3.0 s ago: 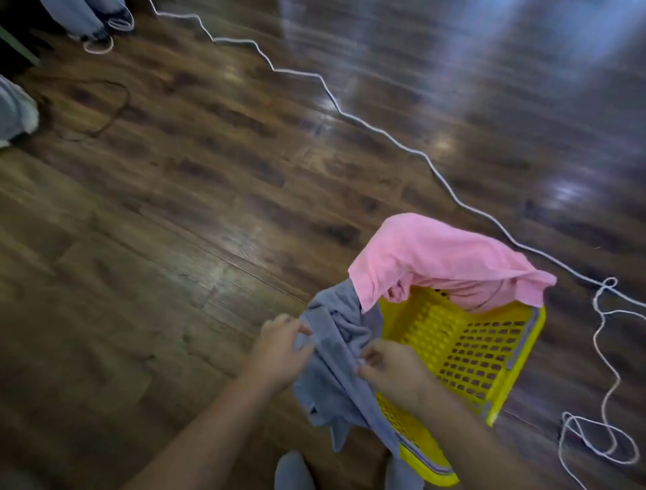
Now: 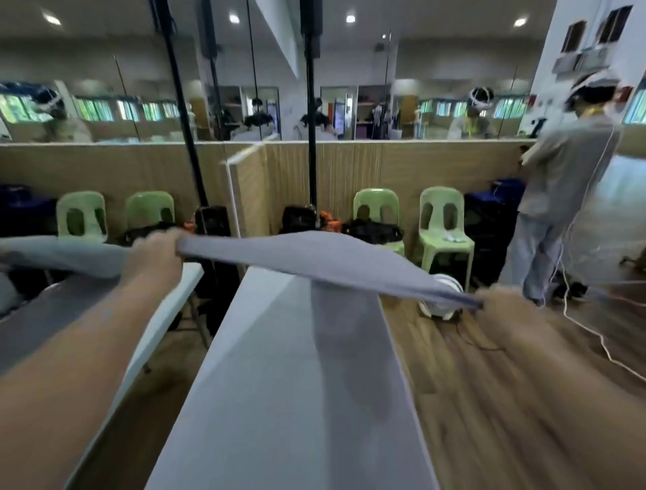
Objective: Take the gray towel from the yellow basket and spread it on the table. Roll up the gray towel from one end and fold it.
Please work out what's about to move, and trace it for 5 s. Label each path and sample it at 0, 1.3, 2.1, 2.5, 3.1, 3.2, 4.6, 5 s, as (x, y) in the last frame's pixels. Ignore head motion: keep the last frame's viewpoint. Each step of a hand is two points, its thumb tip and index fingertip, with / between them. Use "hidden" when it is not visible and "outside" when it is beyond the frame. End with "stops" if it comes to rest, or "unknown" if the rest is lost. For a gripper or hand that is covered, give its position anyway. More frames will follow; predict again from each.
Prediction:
gray towel: (323, 258) (316, 433) (274, 433) (274, 433) (274, 433) (274, 433) (310, 407) (306, 400)
left hand: (169, 255)/(181, 242) outside outside outside (334, 353)/(308, 361) (326, 343)/(304, 352) (296, 302)/(295, 303) (288, 312)/(286, 305)
right hand: (478, 306)/(480, 308) outside outside/(390, 455) (411, 424)/(377, 407) (368, 312)/(349, 307) (356, 301)/(340, 296) (306, 298)/(301, 296) (310, 280)/(306, 277)

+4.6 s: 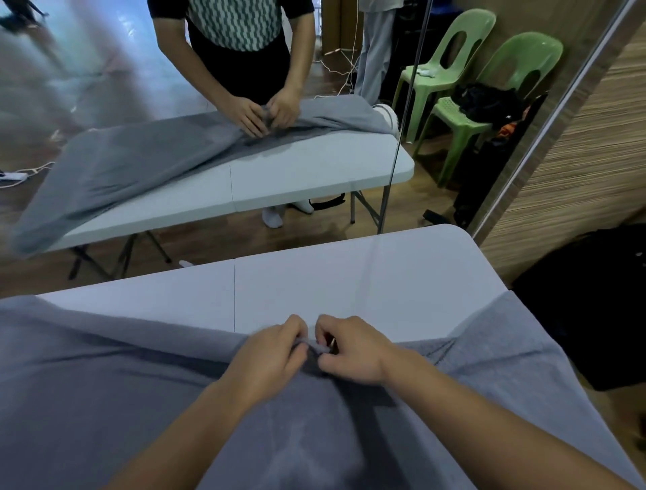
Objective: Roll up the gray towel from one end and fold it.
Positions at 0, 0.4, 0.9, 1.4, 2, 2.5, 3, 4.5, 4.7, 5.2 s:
gray towel: (293, 414) (301, 404) (312, 380) (314, 356) (344, 315) (336, 324) (265, 354) (160, 435) stops
left hand: (304, 343)/(301, 342) (273, 337)/(276, 326) (259, 291)/(251, 285) (254, 238)/(261, 241) (276, 215)/(269, 228) (293, 255)/(290, 240) (192, 308)/(172, 291) outside outside outside
right hand: (323, 361)/(324, 349) (408, 351)/(417, 338) (469, 303)/(470, 288) (463, 269)/(469, 264) (499, 191)/(503, 182) (470, 226)/(478, 208) (451, 297)/(469, 280) outside outside outside

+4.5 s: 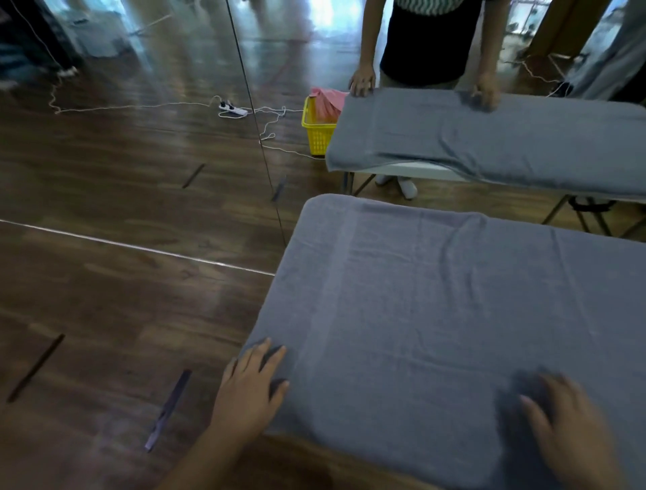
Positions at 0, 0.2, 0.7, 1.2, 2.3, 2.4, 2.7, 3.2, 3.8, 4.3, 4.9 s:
gray towel: (495, 338) (495, 338) (495, 338) (495, 338) (465, 318) (456, 314) (441, 312) (463, 320) (458, 318) (470, 327) (461, 325)
left hand: (288, 387)/(284, 354) (296, 352)/(300, 320) (269, 324)/(286, 308) (276, 261)/(304, 267) (320, 187)/(325, 193) (314, 180)/(322, 191) (300, 182)/(308, 193) (316, 199)/(331, 206) (323, 189)/(325, 196) (326, 203)/(345, 209) (340, 188)/(339, 194)
right hand: (490, 394)/(502, 377) (396, 374)/(409, 354) (351, 359)/(374, 361) (272, 304)/(276, 295) (223, 397)/(243, 390) (207, 396)/(231, 391) (188, 414)/(210, 401) (240, 380)/(265, 383) (239, 399)/(244, 385) (266, 375)/(286, 384) (266, 425)/(263, 404)

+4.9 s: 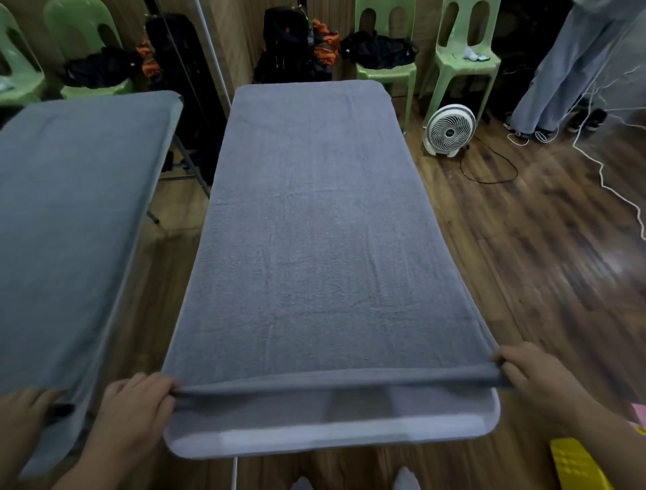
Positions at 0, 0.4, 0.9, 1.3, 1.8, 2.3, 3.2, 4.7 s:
gray towel: (321, 242) (321, 238) (322, 241) (321, 242) (322, 250) (322, 249) (321, 261) (328, 247)
left hand: (166, 394)/(175, 394) (194, 403)/(202, 370) (185, 371)/(195, 368) (193, 379)/(200, 356) (183, 362)/(187, 358) (195, 372)/(200, 366) (199, 376)/(199, 380) (214, 359)/(212, 352)
right hand: (503, 367)/(496, 375) (472, 379)/(464, 353) (486, 337)/(478, 348) (475, 362)/(466, 336) (480, 333)/(466, 321) (474, 352)/(466, 349) (465, 341)/(451, 327) (456, 327)/(447, 314)

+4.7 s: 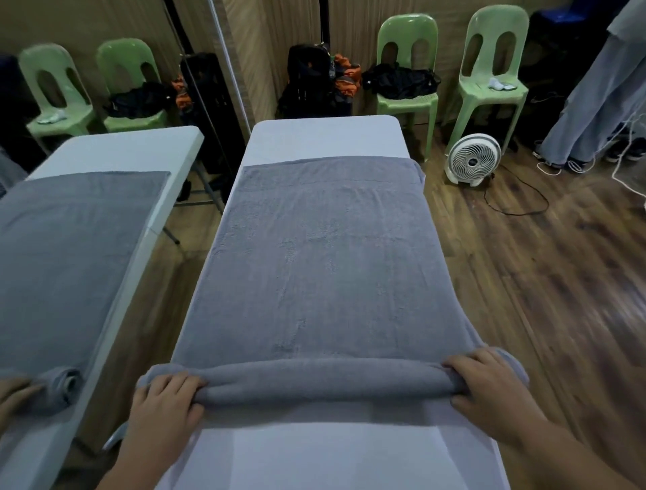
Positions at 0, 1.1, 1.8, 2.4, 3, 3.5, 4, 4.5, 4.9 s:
gray towel: (325, 293) (316, 293) (320, 291) (323, 298) (326, 286) (328, 289) (330, 312) (336, 300) (335, 284)
left hand: (192, 414)/(194, 403) (197, 361)/(202, 347) (212, 341)/(216, 331) (210, 357)/(219, 343) (217, 340)/(227, 320) (233, 308)/(230, 296) (231, 323)/(238, 312) (232, 322)/(241, 297) (247, 274)/(250, 260)
right hand: (460, 399)/(451, 381) (443, 348)/(434, 342) (438, 331)/(444, 334) (439, 341)/(438, 338) (435, 351)/(429, 329) (433, 322)/(431, 306) (433, 326)/(427, 319) (431, 343)/(422, 312) (423, 288)/(419, 261)

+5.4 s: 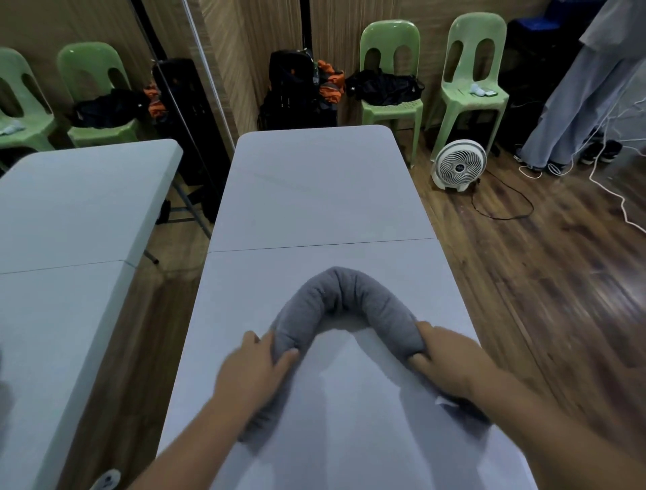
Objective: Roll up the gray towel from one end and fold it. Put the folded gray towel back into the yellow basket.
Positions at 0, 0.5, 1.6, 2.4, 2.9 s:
gray towel: (341, 293) (338, 358) outside outside outside
left hand: (299, 349)/(283, 347) (306, 387)/(322, 320) outside outside outside
right hand: (408, 357)/(410, 330) (364, 380)/(337, 321) outside outside outside

